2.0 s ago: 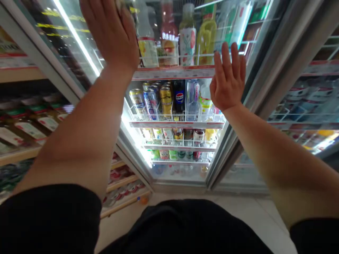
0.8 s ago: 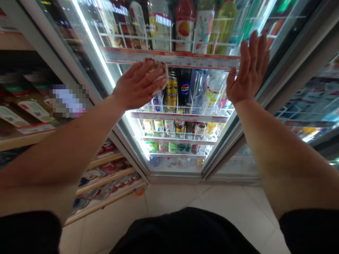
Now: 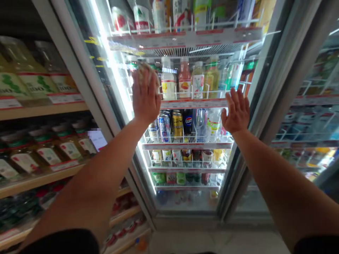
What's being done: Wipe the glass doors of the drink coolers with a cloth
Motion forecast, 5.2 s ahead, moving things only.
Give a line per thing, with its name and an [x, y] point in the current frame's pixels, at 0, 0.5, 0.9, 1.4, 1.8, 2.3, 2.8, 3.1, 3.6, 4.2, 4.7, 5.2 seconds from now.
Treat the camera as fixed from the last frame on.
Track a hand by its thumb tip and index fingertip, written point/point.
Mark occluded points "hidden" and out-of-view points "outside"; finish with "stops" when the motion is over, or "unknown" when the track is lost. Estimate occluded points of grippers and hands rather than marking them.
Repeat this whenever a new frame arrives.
beige cleaning cloth: [147, 76] [161, 84] [146, 65] [160, 84] [139, 78] [188, 86] [210, 60] [195, 93] [181, 80] [178, 72] [184, 92] [202, 97]
left hand: [162, 96]/[157, 74] [170, 100]/[174, 81] [163, 85]/[159, 61] [171, 101]/[175, 82] [158, 93]/[149, 71] [190, 97]/[188, 74] [156, 116]/[152, 99] stops
right hand: [223, 110]/[227, 91] [223, 110]/[227, 93] [222, 110]/[227, 92] [223, 110]/[226, 92] [223, 109]/[226, 91] [193, 104]/[196, 83] [206, 87]/[208, 56] [204, 105]/[194, 85] [187, 93]/[174, 77] [182, 89]/[171, 70] [191, 99]/[178, 87] [209, 103]/[196, 94]

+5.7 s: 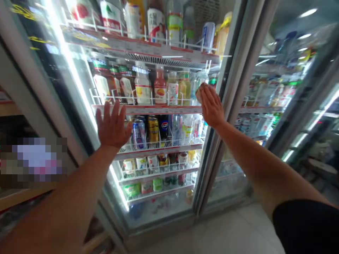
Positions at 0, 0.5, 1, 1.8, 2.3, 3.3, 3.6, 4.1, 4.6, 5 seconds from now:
beige cleaning cloth: [203, 94] [192, 93] [174, 96] [203, 94] [177, 114] [155, 106] [168, 95] [166, 109] [134, 78] [126, 72]
left hand: [134, 125]/[124, 106] [134, 127]/[124, 106] [132, 125]/[124, 107] [133, 124]/[124, 107] [133, 124]/[124, 107] [133, 123]/[123, 107] [131, 124]/[122, 107] [177, 116]/[169, 99] [148, 80]/[133, 58] [144, 81]/[135, 58]
right hand: [202, 107]/[199, 94] [190, 105]/[189, 91] [178, 106]/[171, 92] [203, 106]/[200, 93] [186, 116]/[174, 109] [164, 114]/[149, 104] [172, 108]/[164, 92] [184, 109]/[178, 92] [198, 111]/[200, 95] [200, 111]/[200, 96]

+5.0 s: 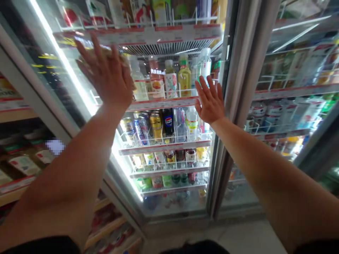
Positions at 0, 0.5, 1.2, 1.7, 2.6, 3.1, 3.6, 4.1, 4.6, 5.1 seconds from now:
beige cleaning cloth: [106, 65] [100, 76] [126, 91] [132, 92] [109, 79] [116, 81] [124, 84] [147, 93] [153, 86] [162, 93]
left hand: [128, 72]/[113, 47] [126, 84]/[107, 57] [148, 102]/[138, 81] [157, 103]/[147, 82] [132, 90]/[115, 66] [141, 95]/[125, 72] [146, 97]/[137, 75] [165, 107]/[159, 86] [166, 102]/[168, 83] [174, 106]/[175, 87]

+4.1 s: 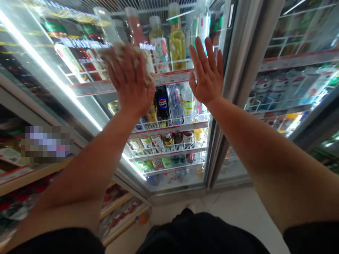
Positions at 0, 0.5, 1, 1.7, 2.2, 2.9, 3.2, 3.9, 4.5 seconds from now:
beige cleaning cloth: [126, 64] [133, 54] [146, 63] [122, 22] [113, 31] [103, 77] [100, 76] [158, 75] [161, 60]
left hand: [153, 83]/[141, 52] [154, 76]/[152, 48] [164, 82]/[162, 54] [148, 51]/[137, 9] [140, 61]/[124, 21] [132, 94]/[115, 69] [128, 92]/[112, 70] [163, 87]/[154, 54] [104, 106]/[85, 83]
right hand: [193, 74]/[186, 47] [192, 74]/[186, 46] [193, 75]/[186, 45] [194, 75]/[186, 45] [193, 75]/[185, 45] [194, 75]/[188, 47] [193, 75]/[188, 49] [173, 82]/[158, 49] [167, 85]/[145, 74]

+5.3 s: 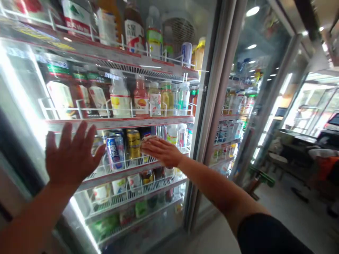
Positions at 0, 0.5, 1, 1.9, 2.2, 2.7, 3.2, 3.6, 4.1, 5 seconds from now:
beige cleaning cloth: [150, 145] [151, 131] [144, 109] [134, 102] [130, 126] [124, 133] [123, 127] [124, 133] [126, 147] [180, 80]
left hand: [106, 149]/[94, 127] [111, 149]/[96, 127] [111, 149]/[95, 126] [106, 148]/[96, 129] [105, 147]/[95, 129] [106, 146]/[96, 129] [106, 147]/[96, 129] [106, 147]/[98, 127] [105, 148]/[98, 128] [78, 103]/[60, 72]
right hand: [156, 154]/[141, 149] [156, 141]/[141, 133] [150, 121]/[137, 111] [142, 116]/[126, 105] [139, 134]/[121, 127] [137, 141]/[116, 135] [132, 135]/[110, 126] [136, 142]/[116, 137] [139, 153]/[122, 152] [169, 91]/[167, 70]

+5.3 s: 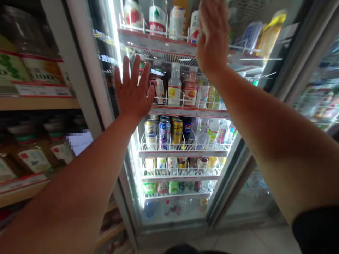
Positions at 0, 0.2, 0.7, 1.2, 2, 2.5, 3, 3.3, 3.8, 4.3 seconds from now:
beige cleaning cloth: [213, 10] [173, 42] [194, 82] [245, 98] [227, 87] [199, 140] [224, 62] [166, 171] [253, 85] [199, 166]
left hand: [153, 90]/[148, 65] [153, 89]/[148, 65] [154, 87]/[149, 65] [154, 87]/[148, 64] [152, 87]/[147, 64] [154, 98]/[149, 76] [156, 152]/[153, 138] [155, 152]/[153, 138] [156, 150]/[154, 138] [157, 151]/[151, 138]
right hand: [204, 28]/[199, 4] [175, 62]/[161, 43] [189, 102]/[184, 85] [236, 112]/[240, 95] [218, 104]/[218, 86] [206, 147]/[194, 147] [214, 81]/[212, 64] [171, 178]/[162, 177] [243, 101]/[242, 86] [203, 175]/[195, 171]

